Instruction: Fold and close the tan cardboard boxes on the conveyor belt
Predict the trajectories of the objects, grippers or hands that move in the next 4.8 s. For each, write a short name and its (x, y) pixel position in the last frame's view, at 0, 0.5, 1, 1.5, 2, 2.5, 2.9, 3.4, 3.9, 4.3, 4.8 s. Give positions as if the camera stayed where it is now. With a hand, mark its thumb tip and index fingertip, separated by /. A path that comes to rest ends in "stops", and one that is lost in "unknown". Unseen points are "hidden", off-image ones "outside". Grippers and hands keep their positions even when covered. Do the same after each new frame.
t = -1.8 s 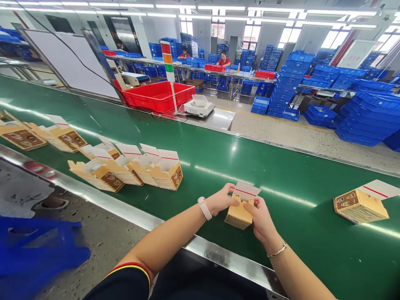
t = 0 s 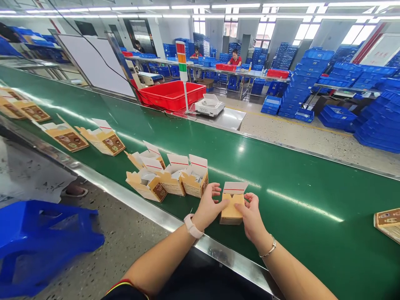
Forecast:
tan cardboard box: (233, 207) (247, 216) (328, 239) outside stops
tan cardboard box: (196, 181) (196, 181) (196, 181) (250, 215) (273, 227) (287, 237) (306, 234) outside stops
tan cardboard box: (175, 179) (175, 179) (175, 179) (175, 179) (175, 179) (175, 179) (175, 179) (262, 220) (354, 292) (347, 295) (375, 263)
left hand: (227, 198)/(220, 187) (245, 204)/(236, 190) (226, 231)/(229, 223) (225, 219)/(226, 200) (257, 214)/(254, 200) (269, 226)/(265, 211) (268, 269)/(273, 259) (262, 295)/(268, 287) (294, 259)/(303, 261) (298, 246)/(285, 218) outside
right hand: (235, 202)/(243, 196) (235, 221)/(241, 217) (339, 189)/(335, 194) (245, 221)/(256, 200) (267, 216)/(276, 208) (278, 222)/(283, 217) (291, 227)/(293, 227) (251, 228)/(259, 196) (301, 265)/(294, 254) (310, 250)/(316, 244) (343, 252)/(343, 247)

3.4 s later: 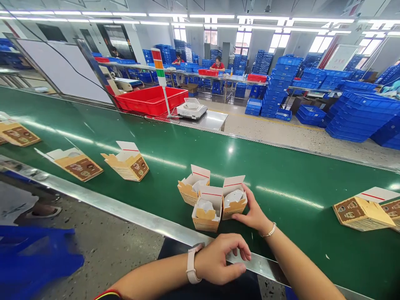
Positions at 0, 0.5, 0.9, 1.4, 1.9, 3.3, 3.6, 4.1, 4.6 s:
tan cardboard box: (234, 201) (296, 239) (300, 248) (328, 225) outside stops
tan cardboard box: (207, 213) (207, 213) (207, 213) (207, 213) (252, 231) (297, 251) (309, 258) (353, 246) outside
tan cardboard box: (193, 187) (193, 187) (193, 187) (193, 187) (193, 187) (193, 187) (193, 187) (288, 223) (307, 231)
left hand: (244, 272)/(249, 265) (272, 238)/(281, 238) (277, 227)/(266, 205) outside (252, 241)/(260, 234) (261, 238)/(251, 237) (254, 234)/(245, 233) (284, 238)/(282, 204) (303, 238)/(311, 229)
right hand: (235, 217)/(241, 187) (278, 242)/(273, 235) (286, 228)/(293, 224) (314, 226)/(314, 222) (254, 249)/(248, 231) (299, 239)/(297, 232) (307, 239)/(303, 234) (344, 247)/(349, 245) (302, 241)/(294, 227)

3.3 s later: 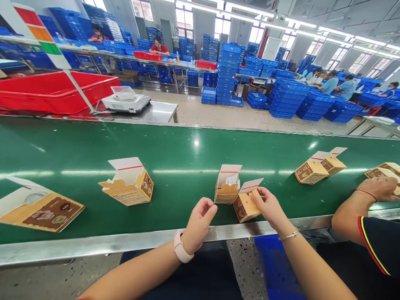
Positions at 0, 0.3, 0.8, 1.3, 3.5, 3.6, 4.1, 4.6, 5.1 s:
tan cardboard box: (248, 204) (253, 205) (281, 186) (334, 177) (334, 177) (334, 177) (334, 177) hidden hidden
tan cardboard box: (227, 187) (227, 187) (246, 186) (257, 186) (287, 178) stops
tan cardboard box: (130, 186) (130, 186) (130, 186) (130, 186) (227, 183) (227, 181) (232, 176) stops
tan cardboard box: (42, 210) (42, 210) (42, 210) (42, 210) (42, 210) (42, 210) (184, 196) (194, 195) (214, 199)
left hand: (219, 205)/(212, 209) (214, 205)/(208, 208) (240, 199)/(236, 173) (253, 194)/(258, 185) unknown
right hand: (250, 196)/(250, 191) (255, 193)/(253, 191) (279, 190)/(282, 187) (251, 196)/(247, 188) (234, 176)/(240, 175) (237, 176)/(244, 175) (189, 206)/(183, 202) unknown

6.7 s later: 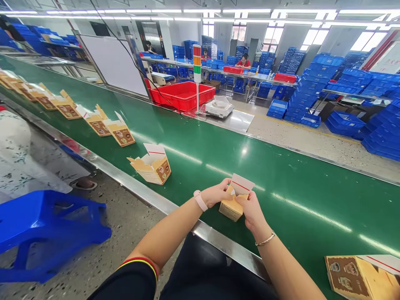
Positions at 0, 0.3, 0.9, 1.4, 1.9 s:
tan cardboard box: (234, 203) (244, 204) (323, 209) stops
tan cardboard box: (152, 167) (152, 167) (197, 172) (242, 196) (252, 209)
left hand: (237, 200)/(238, 185) (193, 179)/(182, 171) (204, 179)/(186, 168) (235, 199)/(234, 204) (253, 204)/(246, 190)
right hand: (235, 194)/(242, 190) (239, 213)/(256, 197) (285, 207)/(314, 195) (245, 200)/(243, 204) (256, 201)/(260, 194)

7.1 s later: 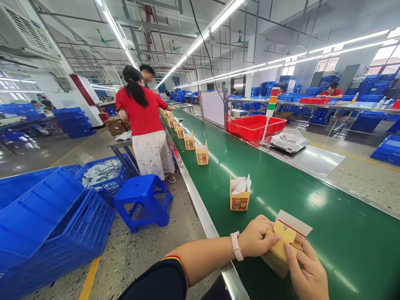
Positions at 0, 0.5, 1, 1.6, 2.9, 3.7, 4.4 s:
tan cardboard box: (283, 246) (299, 270) (317, 291) stops
tan cardboard box: (240, 195) (240, 195) (240, 195) (272, 232) (309, 298) outside outside
left hand: (279, 239)/(273, 241) (309, 268)/(305, 253) (247, 213)/(233, 193) (266, 231)/(262, 207) (304, 273)/(302, 233) outside/(306, 267) outside
right hand: (286, 246)/(281, 245) (298, 253)/(302, 248) unknown

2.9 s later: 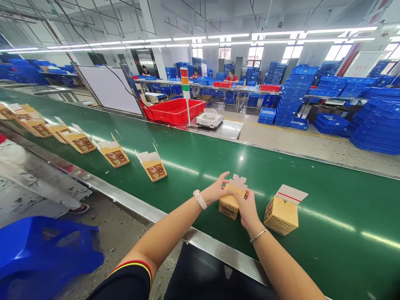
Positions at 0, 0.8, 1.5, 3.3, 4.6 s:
tan cardboard box: (233, 200) (253, 207) (248, 231) (301, 255) (301, 255)
tan cardboard box: (153, 166) (153, 166) (153, 166) (207, 188) (246, 212)
left hand: (233, 194)/(230, 175) (251, 221)/(233, 190) (236, 253)/(240, 235) (207, 189)/(190, 170) (242, 210)/(242, 189)
right hand: (235, 192)/(240, 190) (267, 198)/(267, 191) (256, 260)/(249, 228) (257, 280)/(258, 263) (240, 217)/(233, 209)

